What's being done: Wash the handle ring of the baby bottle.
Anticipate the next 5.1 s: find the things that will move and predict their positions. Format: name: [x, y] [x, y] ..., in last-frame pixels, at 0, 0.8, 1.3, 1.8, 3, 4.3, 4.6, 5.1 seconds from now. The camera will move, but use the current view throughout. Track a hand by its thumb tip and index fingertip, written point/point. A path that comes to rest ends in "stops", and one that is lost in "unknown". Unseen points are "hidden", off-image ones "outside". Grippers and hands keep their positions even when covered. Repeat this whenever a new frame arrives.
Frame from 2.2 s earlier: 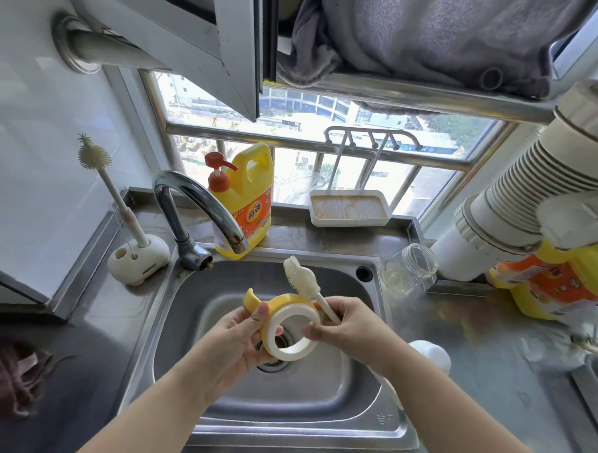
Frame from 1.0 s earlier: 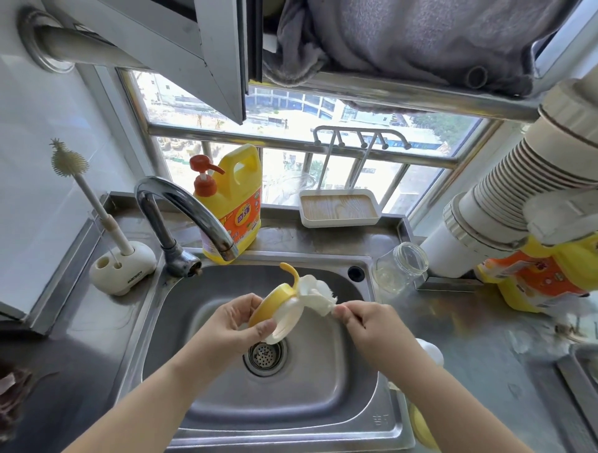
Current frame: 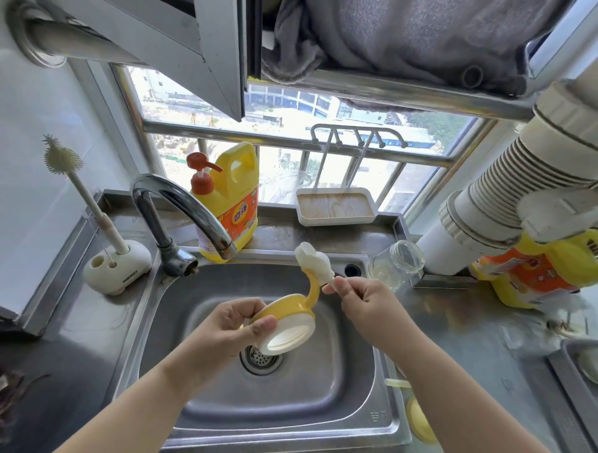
yellow and white bottle handle ring: [284, 324] [285, 313] [287, 328] [276, 319] [269, 331] [287, 332] [284, 341] [274, 324]
white long-handled bottle brush: [320, 270] [329, 266] [335, 290] [302, 326] [287, 356] [319, 284] [305, 273] [294, 323]
left hand: [281, 326]/[272, 337] [275, 332]/[258, 284] [274, 328]/[274, 318] [277, 327]/[270, 295] [272, 328]/[277, 304] [275, 361]/[291, 321] [288, 324]/[285, 336] [279, 307]/[282, 310]
right hand: [336, 278]/[324, 294] [322, 302]/[319, 309] [321, 327]/[318, 328] [317, 321]/[321, 327] [302, 348]/[302, 359] [325, 315]/[327, 324] [317, 301]/[324, 314] [308, 323]/[313, 328]

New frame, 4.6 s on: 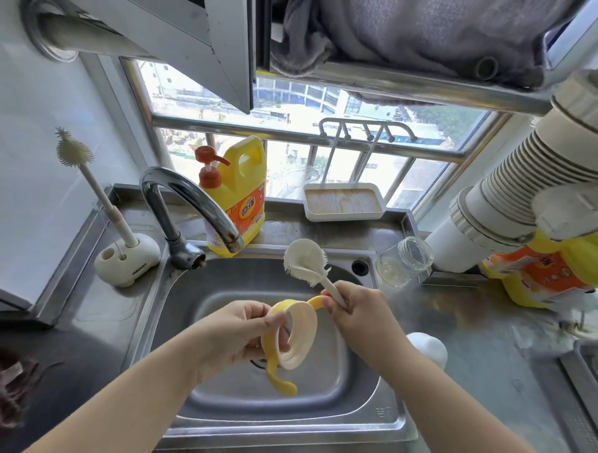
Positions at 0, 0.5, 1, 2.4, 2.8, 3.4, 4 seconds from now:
yellow and white bottle handle ring: [291, 334] [281, 317] [275, 315] [288, 299] [287, 320] [281, 324] [278, 320]
white long-handled bottle brush: [312, 267] [300, 318] [299, 302] [300, 328] [306, 319] [304, 351] [301, 352]
left hand: [295, 318]/[291, 330] [286, 301]/[289, 304] [278, 296]/[284, 300] [299, 302]/[279, 293] [305, 328]/[310, 284] [302, 350]/[306, 298] [303, 351]/[302, 289]
right hand: [324, 296]/[331, 309] [315, 317]/[320, 322] [327, 341]/[329, 331] [293, 349]/[298, 363] [317, 331]/[332, 345] [321, 342]/[321, 373] [312, 343]/[314, 367]

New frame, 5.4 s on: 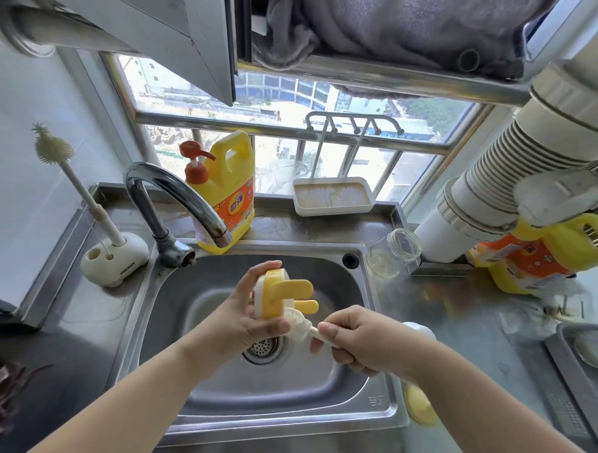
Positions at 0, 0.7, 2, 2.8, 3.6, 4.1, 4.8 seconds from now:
yellow and white bottle handle ring: [274, 299] [282, 326] [279, 299] [286, 298] [291, 303] [309, 306] [408, 295]
white long-handled bottle brush: [301, 328] [303, 330] [299, 320] [305, 328] [312, 305] [326, 337] [465, 322]
left hand: [295, 333]/[288, 266] [292, 322]/[294, 302] [297, 317]/[294, 269] [304, 329]/[302, 270] [307, 330]/[308, 273] [325, 332]/[318, 274] [407, 317]/[417, 273]
right hand: [316, 323]/[313, 351] [317, 335]/[312, 361] [309, 316]/[318, 339] [310, 322]/[316, 356] [325, 304]/[331, 328] [334, 329]/[336, 360] [485, 333]/[477, 356]

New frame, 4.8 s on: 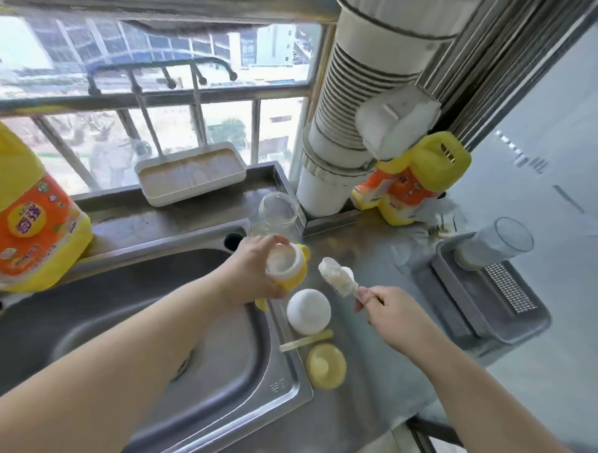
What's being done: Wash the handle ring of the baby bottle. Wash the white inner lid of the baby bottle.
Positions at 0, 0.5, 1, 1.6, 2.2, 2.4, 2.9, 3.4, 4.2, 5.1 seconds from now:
yellow and white bottle handle ring: [286, 266] [307, 253] [301, 251] stops
white long-handled bottle brush: [341, 280] [349, 279] [351, 282] [355, 293] [89, 294] [46, 327] [42, 352] [75, 302] [60, 306] [89, 286]
white dome-shaped bottle lid: [308, 311] [308, 311] [312, 309] [316, 305] [95, 357] [44, 403] [50, 364] [29, 349] [48, 339] [41, 322]
left hand: [287, 291]/[292, 239] [287, 274]/[303, 262] [318, 320]/[309, 281] [322, 315]/[311, 286] [57, 345]/[101, 314] [4, 399]/[48, 377] [29, 356]/[39, 353] outside/[12, 348] [22, 334]/[42, 337] [20, 320]/[19, 332]
right hand: [360, 285]/[356, 312] [367, 284]/[364, 307] [369, 287]/[365, 311] [366, 306]/[364, 326] [105, 342]/[111, 360] [74, 369]/[81, 390] [57, 348]/[93, 353] [96, 310]/[112, 315] [77, 302]/[100, 304] [113, 285]/[115, 291]

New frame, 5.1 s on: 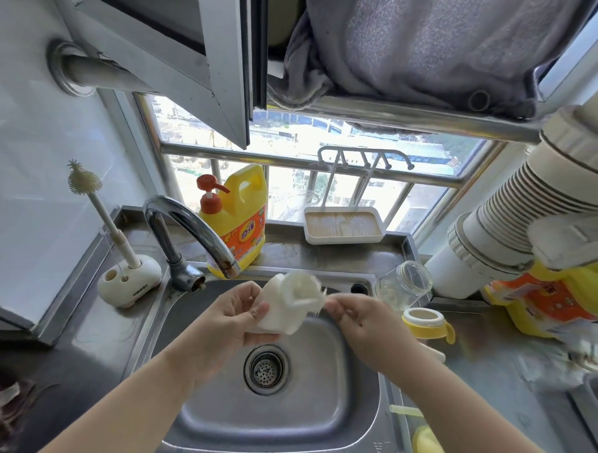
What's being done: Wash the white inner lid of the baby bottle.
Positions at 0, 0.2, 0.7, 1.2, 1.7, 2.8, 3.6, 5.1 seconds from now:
white long-handled bottle brush: [305, 294] [300, 292] [299, 290] [302, 289] [302, 306] [311, 284] [319, 278] [310, 290]
left hand: [274, 302]/[269, 310] [280, 304]/[291, 296] [283, 315]/[285, 295] [286, 316]/[286, 312] [283, 295]/[284, 298] [274, 296]/[287, 292] [280, 296]/[292, 294] [281, 296]/[289, 291]
right hand: [325, 300]/[314, 303] [322, 300]/[309, 303] [322, 294]/[309, 294] [326, 295]/[313, 295] [326, 306]/[311, 302] [328, 291]/[319, 295] [336, 286]/[326, 290] [331, 296]/[320, 295]

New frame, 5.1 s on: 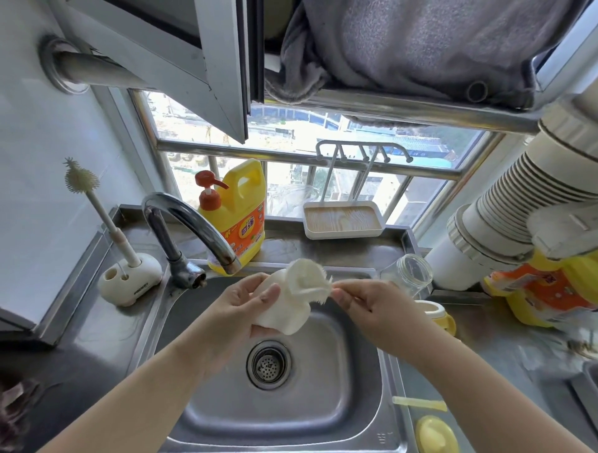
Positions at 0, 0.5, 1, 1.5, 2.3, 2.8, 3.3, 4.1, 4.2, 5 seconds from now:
white long-handled bottle brush: [311, 284] [313, 284] [304, 314] [307, 314] [313, 281] [327, 286] [324, 284] [325, 309] [319, 324] [334, 286]
white dome-shaped bottle lid: [281, 305] [285, 304] [274, 292] [276, 300] [294, 312] [298, 309] [290, 298] [283, 303] [282, 303] [285, 327]
left hand: [283, 290]/[290, 285] [284, 306]/[284, 301] [279, 293]/[277, 295] [289, 311]/[281, 301] [295, 321]/[295, 308] [298, 306]/[302, 308] [288, 299]/[291, 298] [275, 294]/[284, 297] [276, 293]/[283, 293] [297, 340]/[285, 338]
right hand: [332, 289]/[321, 289] [333, 288]/[322, 291] [330, 308]/[316, 307] [332, 313]/[317, 312] [335, 288]/[323, 292] [346, 292]/[334, 294] [346, 292]/[329, 286] [346, 312]/[332, 308] [341, 316]/[332, 316] [338, 306]/[348, 329]

